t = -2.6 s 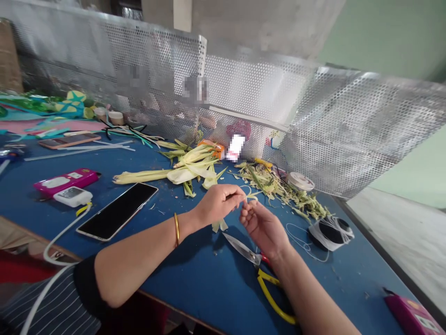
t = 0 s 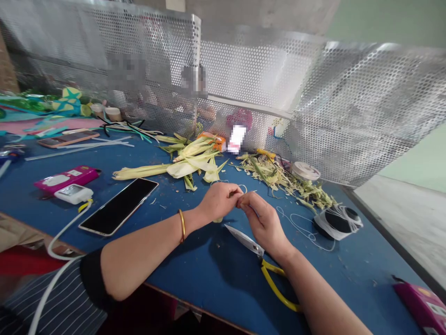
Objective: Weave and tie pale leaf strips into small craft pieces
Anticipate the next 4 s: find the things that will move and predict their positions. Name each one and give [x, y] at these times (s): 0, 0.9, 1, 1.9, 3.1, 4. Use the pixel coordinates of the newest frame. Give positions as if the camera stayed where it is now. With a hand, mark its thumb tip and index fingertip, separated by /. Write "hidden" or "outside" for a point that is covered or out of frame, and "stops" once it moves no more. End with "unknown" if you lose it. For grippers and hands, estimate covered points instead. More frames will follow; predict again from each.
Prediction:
bundle of pale leaf strips: [220, 218] [227, 215] [228, 216] [213, 217] [215, 227] [213, 227]
left hand: [239, 196]/[241, 204] [247, 194]/[248, 199] [247, 194]/[249, 199] [220, 193]/[211, 196] [240, 207]/[235, 212] [240, 201]/[238, 205]
right hand: [243, 203]/[241, 214] [251, 198]/[243, 195] [253, 197]/[246, 197] [245, 202]/[240, 207] [244, 202]/[244, 211] [243, 202]/[239, 198]

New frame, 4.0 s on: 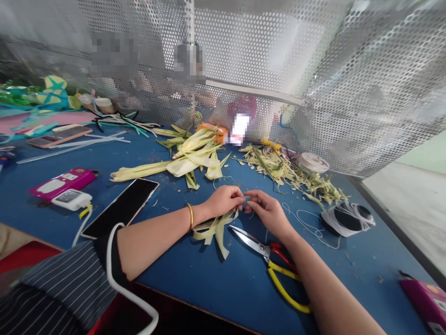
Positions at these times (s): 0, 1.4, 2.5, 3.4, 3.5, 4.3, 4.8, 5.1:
left hand: [245, 200]/[243, 203] [249, 199]/[244, 205] [237, 200]/[242, 203] [239, 198]/[243, 201] [240, 198]/[243, 201] [241, 198]/[243, 200] [234, 189]/[231, 192] [234, 190]/[231, 192]
right hand: [248, 202]/[244, 196] [247, 202]/[246, 204] [249, 202]/[241, 198] [249, 203]/[244, 204] [249, 202]/[245, 204] [250, 202]/[250, 207] [250, 209]/[249, 216] [243, 210]/[244, 218]

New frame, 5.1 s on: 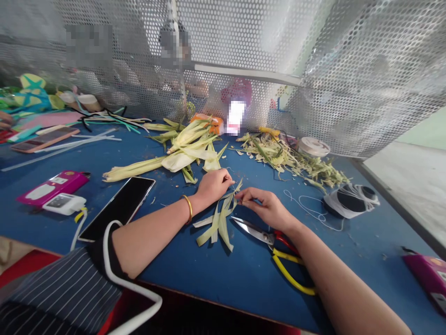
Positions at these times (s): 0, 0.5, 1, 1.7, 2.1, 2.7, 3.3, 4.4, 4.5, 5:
left hand: [233, 181]/[230, 184] [244, 181]/[236, 184] [241, 186]/[234, 190] [243, 194]/[243, 202] [240, 196]/[243, 203] [246, 187]/[244, 192] [244, 188]/[245, 189] [244, 191]/[244, 190] [244, 192]/[243, 190] [239, 192]/[244, 190]
right hand: [244, 201]/[245, 208] [246, 197]/[248, 204] [248, 198]/[251, 205] [247, 188]/[249, 199] [248, 186]/[247, 194] [243, 193]/[243, 195] [245, 193]/[245, 194] [247, 192]/[246, 198] [251, 188]/[248, 186] [249, 195]/[243, 180]

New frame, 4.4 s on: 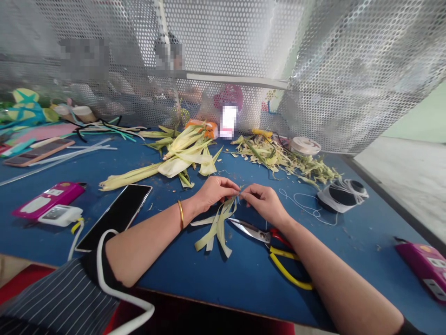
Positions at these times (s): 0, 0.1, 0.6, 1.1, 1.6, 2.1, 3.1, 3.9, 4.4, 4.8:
bundle of pale leaf strips: [220, 221] [220, 221] [219, 221] [219, 223] [219, 224] [220, 222] [222, 217] [221, 220] [227, 211] [218, 219]
left hand: [240, 192]/[240, 191] [240, 193]/[239, 191] [236, 193]/[240, 191] [234, 192]/[240, 189] [238, 190]/[238, 193] [239, 189]/[238, 191] [239, 180]/[235, 188] [241, 185]/[238, 192] [246, 183]/[247, 193] [244, 183]/[239, 194]
right hand: [243, 192]/[243, 199] [247, 189]/[244, 187] [246, 196]/[238, 182] [244, 195]/[238, 186] [243, 194]/[236, 193] [242, 191]/[242, 195] [243, 188]/[244, 195] [239, 195]/[241, 203] [250, 188]/[249, 193] [253, 187]/[252, 192]

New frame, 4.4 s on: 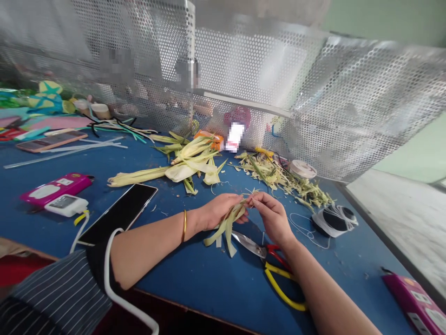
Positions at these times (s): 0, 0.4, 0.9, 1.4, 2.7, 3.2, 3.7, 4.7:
bundle of pale leaf strips: [229, 221] [219, 228] [221, 230] [218, 220] stops
scissors with red and yellow handles: [265, 254] [265, 254] [265, 254] [265, 254] [252, 253] [250, 249] [249, 245] [244, 242]
left hand: [249, 196]/[249, 206] [248, 196]/[241, 206] [249, 198]/[239, 202] [244, 191]/[235, 194] [241, 194]/[238, 194] [238, 192]/[236, 193] [237, 192]/[238, 195] [233, 191]/[236, 194]
right hand: [253, 201]/[252, 206] [256, 201]/[254, 206] [245, 212]/[244, 219] [252, 236]/[249, 237] [280, 258]/[247, 260] [268, 244]/[239, 245] [266, 242]/[237, 240] [261, 238]/[233, 234]

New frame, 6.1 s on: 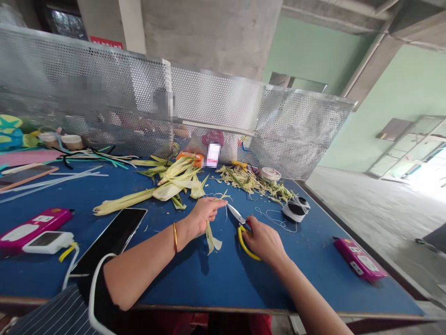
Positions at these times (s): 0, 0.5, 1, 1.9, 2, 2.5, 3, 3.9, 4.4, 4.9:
bundle of pale leaf strips: [210, 234] [211, 236] [209, 232] [220, 214] [224, 209] [233, 215] [229, 214] [230, 207] [227, 210] [227, 213]
left hand: [232, 201]/[219, 205] [232, 205]/[224, 207] [227, 200]/[222, 203] [224, 194]/[228, 195] [230, 189]/[234, 190] [230, 186]/[227, 189] [227, 189]/[223, 195] [222, 186]/[228, 187] [230, 195]/[227, 196] [223, 196]/[227, 195]
right hand: [247, 232]/[246, 223] [228, 214]/[228, 215] [257, 185]/[257, 182] [298, 188]/[301, 186] [279, 184]/[275, 186] [225, 193]/[229, 206] [222, 194]/[225, 208] [227, 195]/[232, 208] [238, 185]/[238, 190] [240, 187]/[240, 194]

